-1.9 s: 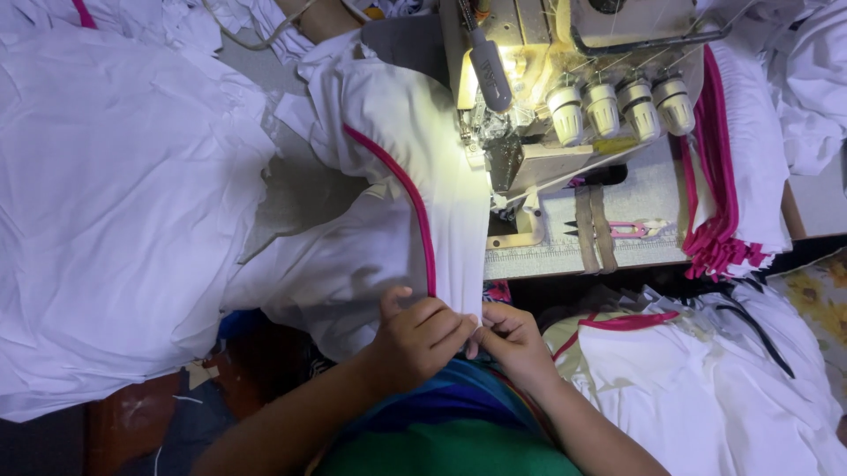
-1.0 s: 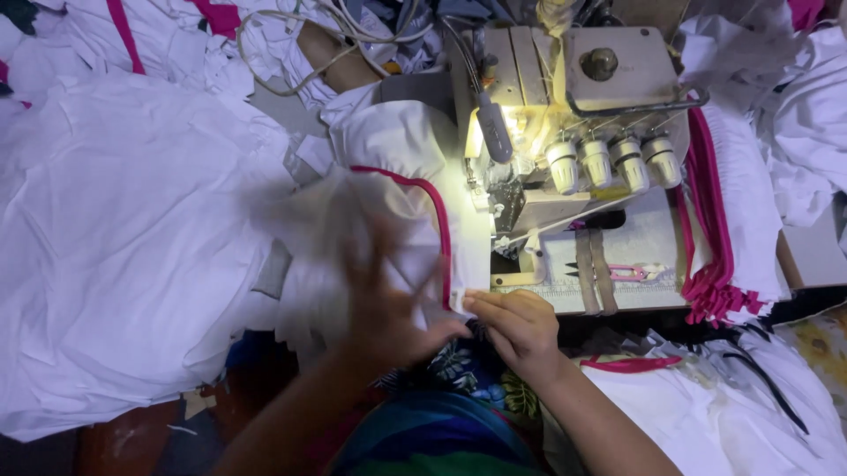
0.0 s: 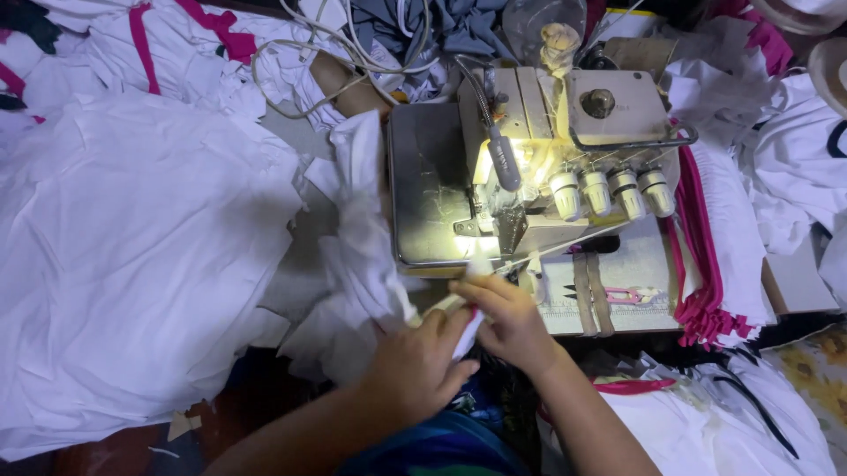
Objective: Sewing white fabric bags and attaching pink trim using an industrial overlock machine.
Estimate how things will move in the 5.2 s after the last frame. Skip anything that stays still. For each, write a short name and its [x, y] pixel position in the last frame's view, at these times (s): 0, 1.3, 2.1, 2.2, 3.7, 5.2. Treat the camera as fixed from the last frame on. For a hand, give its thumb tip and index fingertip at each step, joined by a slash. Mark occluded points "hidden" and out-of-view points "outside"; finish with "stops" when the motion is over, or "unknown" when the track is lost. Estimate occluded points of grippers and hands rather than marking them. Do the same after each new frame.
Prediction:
white garment with pink trim: [371, 284] outside [347, 415] [316, 437] outside outside
white fabric body panel: [139, 264] [139, 264] [139, 264] [139, 264] [139, 264] [91, 266]
left hand: [463, 349]/[465, 294] outside/[301, 380] [244, 321]/[329, 288] [186, 386]/[334, 288] [542, 379]/[552, 356] [208, 202]/[219, 207]
right hand: [474, 310]/[466, 285] [495, 307]/[510, 257] [413, 471]/[424, 469] outside outside [379, 310]/[375, 306]

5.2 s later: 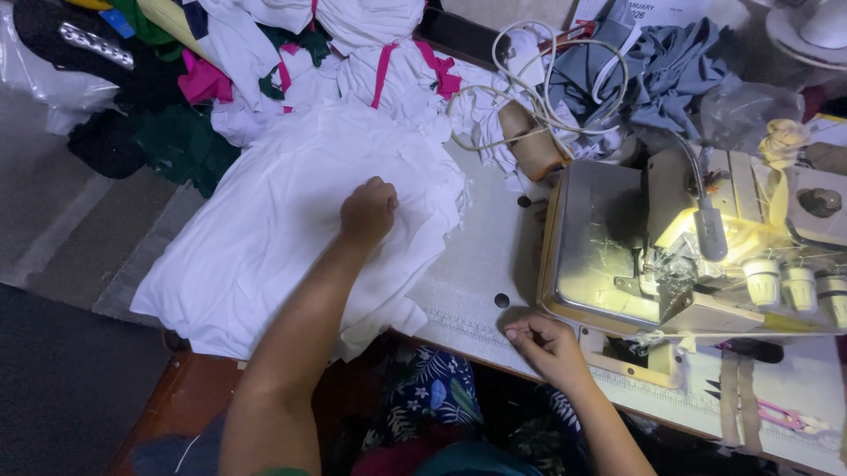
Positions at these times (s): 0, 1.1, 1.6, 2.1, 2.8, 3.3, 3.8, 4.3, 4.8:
white fabric body panel: [311, 225] [419, 432] outside outside outside outside outside [575, 302] [542, 286]
left hand: [387, 201]/[393, 207] [502, 379]/[506, 383] [520, 315]/[540, 329] [599, 362]/[606, 361] [574, 423]/[565, 403] [578, 452]/[577, 448] [489, 443]/[496, 447] [584, 223]/[596, 193] [619, 366]/[646, 318]
right hand: [510, 336]/[505, 331] [435, 325]/[400, 312] [597, 408]/[631, 336] [571, 419]/[606, 385] [617, 399]/[604, 410] outside/[685, 474] outside [646, 410]/[643, 414] [616, 443]/[618, 452]

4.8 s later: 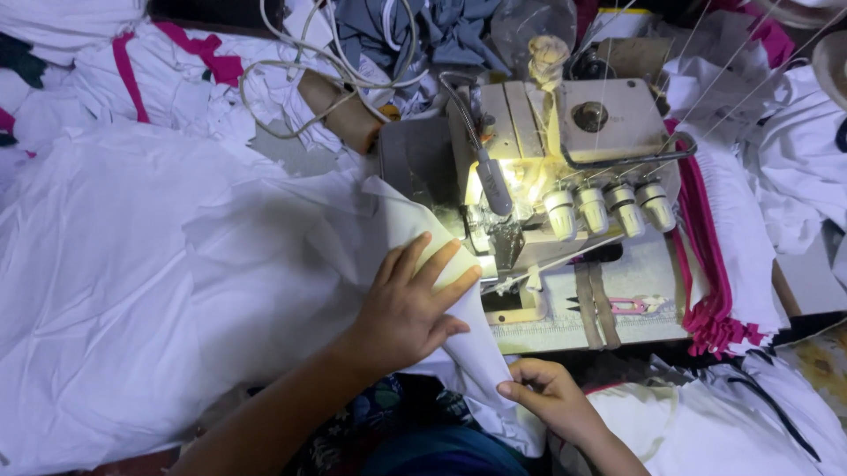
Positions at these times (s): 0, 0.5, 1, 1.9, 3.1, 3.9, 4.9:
white fabric body panel: [357, 284] [358, 278] [382, 270] [391, 303] [334, 279] [338, 272] [337, 289]
white sleeve piece with pink trim: [731, 238] [710, 216] [722, 220] [502, 432] [436, 303] [437, 292] [439, 287]
left hand: [469, 327]/[478, 273] [491, 308]/[501, 247] [487, 305]/[499, 245] [486, 413]/[512, 387] [476, 304]/[457, 256] [482, 307]/[489, 255] [433, 182]/[431, 175]
right hand: [500, 386]/[505, 393] [698, 254]/[708, 252] [751, 241]/[738, 241] [519, 439]/[519, 425] [473, 340]/[482, 354] [488, 333]/[484, 337] [491, 349]/[521, 369]

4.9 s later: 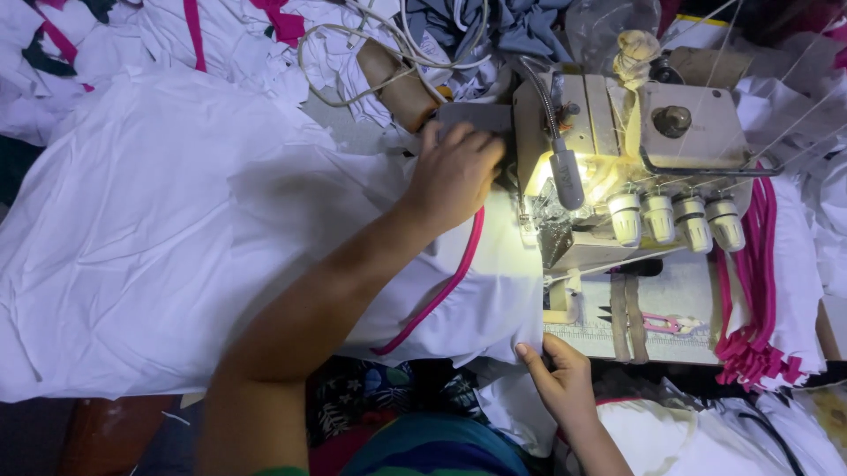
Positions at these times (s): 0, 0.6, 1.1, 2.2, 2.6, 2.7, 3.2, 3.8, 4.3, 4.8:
white fabric body panel: [384, 264] [391, 268] [396, 280] [407, 271] [410, 258] [410, 258] [414, 252] [411, 243] [387, 262] [415, 302]
white sleeve piece with pink trim: [483, 278] [481, 273] [458, 264] [489, 283] [496, 280] [499, 267] [498, 241] [477, 245] [476, 255] [478, 247]
left hand: [492, 171]/[491, 164] [406, 190]/[399, 158] [293, 240]/[304, 234] [496, 368]/[495, 378] [509, 356]/[498, 382] [510, 340]/[509, 363] [515, 316]/[514, 311] [276, 164]/[290, 166] [438, 334]/[441, 332] [401, 377]/[397, 384]
right hand: [521, 348]/[550, 372] [524, 368]/[520, 367] [489, 364]/[487, 364] [494, 375]/[502, 388] [502, 377]/[503, 382] [506, 360]/[506, 366] [515, 321]/[512, 323] [491, 348]/[481, 327] [476, 392]/[460, 346] [490, 390]/[493, 379]

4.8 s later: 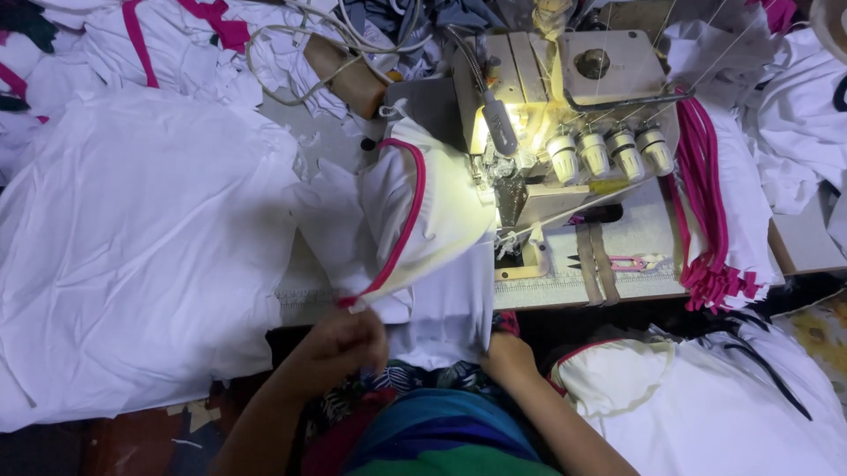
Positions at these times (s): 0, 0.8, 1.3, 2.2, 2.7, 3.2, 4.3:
white fabric body panel: [397, 284] [389, 294] [384, 290] [387, 285] [386, 265] [376, 251] [382, 297]
white sleeve piece with pink trim: [437, 212] [435, 195] [440, 211] [433, 200] [440, 210] [447, 227] [445, 233]
left hand: [382, 343]/[379, 351] [338, 273]/[338, 251] [446, 255]/[421, 203] [426, 235]/[421, 246] [456, 245]/[461, 244] [483, 277]/[474, 296] [368, 297]/[355, 274]
right hand: [483, 358]/[484, 348] [445, 356]/[444, 350] [485, 300]/[489, 288] [470, 309]/[468, 314] [476, 304]/[473, 310] [485, 307]/[474, 312] [472, 335]/[466, 335]

